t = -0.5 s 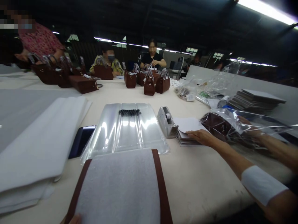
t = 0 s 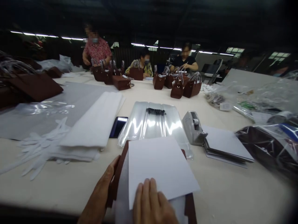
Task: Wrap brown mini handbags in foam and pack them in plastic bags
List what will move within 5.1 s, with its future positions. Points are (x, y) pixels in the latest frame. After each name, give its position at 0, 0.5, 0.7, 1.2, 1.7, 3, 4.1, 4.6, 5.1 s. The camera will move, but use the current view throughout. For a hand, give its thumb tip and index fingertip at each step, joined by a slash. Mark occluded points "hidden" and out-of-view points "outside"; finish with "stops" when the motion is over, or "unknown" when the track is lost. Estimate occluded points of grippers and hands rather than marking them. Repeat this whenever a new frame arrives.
brown handbag with white foam wrap: (149, 190) (156, 174) stops
white cardboard sheet: (158, 169) (147, 169) (149, 161) (153, 148) stops
clear plastic bag with black logo: (155, 126) (155, 126) (155, 126) (155, 126) (155, 126) (155, 126) (154, 121) (156, 107) (157, 124)
left hand: (114, 166)/(118, 156) (137, 163)/(135, 142) (135, 158)/(134, 139) (144, 136)/(147, 128) (147, 134)/(148, 126) (158, 132)/(156, 130) (156, 100)/(155, 99) (159, 105)/(161, 100) (142, 121)/(141, 113)
right hand: (145, 204)/(132, 183) (149, 182)/(150, 154) (168, 165)/(164, 147) (160, 137)/(158, 133) (164, 124)/(164, 127) (161, 131)/(164, 133) (148, 123)/(150, 110) unknown

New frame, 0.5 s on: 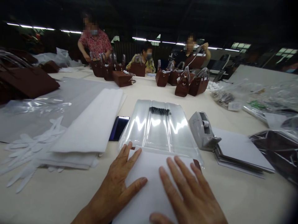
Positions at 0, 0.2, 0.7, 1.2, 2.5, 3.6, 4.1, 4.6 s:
white cardboard sheet: (156, 190) (157, 177) (162, 160) stops
clear plastic bag with black logo: (158, 126) (158, 126) (158, 126) (158, 126) (160, 129) (160, 123) (165, 109) (163, 126)
left hand: (142, 179)/(139, 151) (139, 173)/(138, 147) (148, 140)/(151, 131) (151, 138)/(153, 129) (164, 136)/(161, 133) (165, 99)/(163, 98) (170, 107)/(171, 101) (146, 123)/(145, 114)
right hand: (158, 209)/(159, 171) (181, 184)/(175, 160) (165, 142)/(163, 136) (170, 127)/(170, 130) (167, 135)/(171, 137) (152, 125)/(154, 110) unknown

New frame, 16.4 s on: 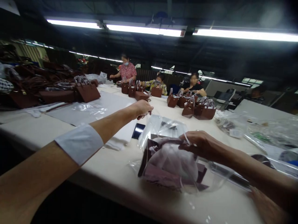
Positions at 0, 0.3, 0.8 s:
brown handbag with white foam wrap: (170, 163) (167, 159) (180, 154)
white cardboard sheet: (169, 176) (164, 172) (181, 170)
clear plastic bag with black logo: (171, 159) (170, 155) (182, 157)
right hand: (179, 145)/(182, 147) (197, 124)/(194, 119) (192, 123)/(189, 120)

